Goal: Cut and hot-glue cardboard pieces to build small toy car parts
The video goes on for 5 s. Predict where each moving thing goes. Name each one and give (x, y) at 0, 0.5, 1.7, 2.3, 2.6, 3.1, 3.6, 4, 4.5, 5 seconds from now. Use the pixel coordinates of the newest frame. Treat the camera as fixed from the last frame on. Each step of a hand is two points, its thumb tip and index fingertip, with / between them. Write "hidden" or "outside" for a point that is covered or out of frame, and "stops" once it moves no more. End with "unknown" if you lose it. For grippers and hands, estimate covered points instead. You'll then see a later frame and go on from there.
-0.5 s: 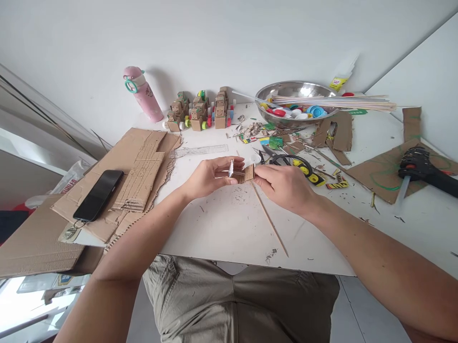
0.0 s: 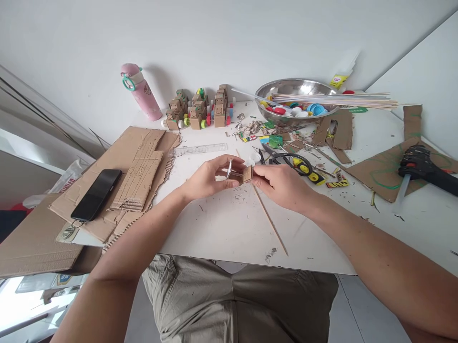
left hand: (244, 188)/(243, 166) (251, 191)/(241, 177) (246, 186)/(245, 160) (243, 177)/(241, 162) (247, 186)/(249, 165) (244, 179)/(242, 167) (230, 180)/(230, 174) stops
right hand: (245, 178)/(253, 186) (248, 181)/(260, 192) (256, 174)/(268, 180) (249, 173)/(262, 183) (249, 174)/(262, 185) (252, 173)/(265, 183) (247, 174)/(244, 182) stops

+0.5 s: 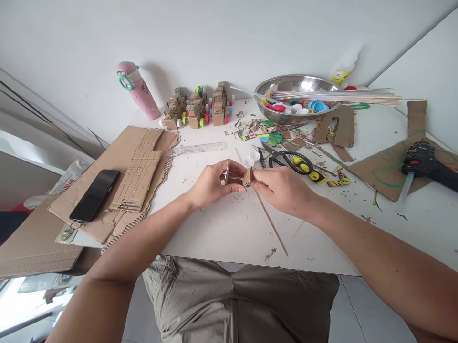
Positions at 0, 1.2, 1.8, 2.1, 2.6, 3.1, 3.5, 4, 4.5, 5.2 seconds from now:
small folded cardboard piece: (238, 176) (245, 170) (244, 170) (244, 174) (242, 172) (234, 172) stops
thin white plastic straw: (237, 178) (240, 170) (240, 168) (241, 173) (240, 171) (233, 169) stops
left hand: (250, 190)/(240, 176) (245, 186)/(244, 159) (241, 177)/(240, 161) (245, 186)/(248, 164) (242, 179)/(241, 166) (229, 180)/(229, 173) (229, 181)/(230, 173) (227, 180)/(230, 172) (228, 180)/(230, 171) (228, 179)/(231, 165)
right hand: (247, 180)/(259, 191) (255, 173)/(268, 179) (248, 172)/(262, 182) (248, 173)/(261, 184) (251, 172)/(264, 182) (246, 173)/(244, 181) (248, 173)/(247, 183) (244, 172)/(244, 182) (245, 173)/(246, 183) (236, 178)/(231, 169)

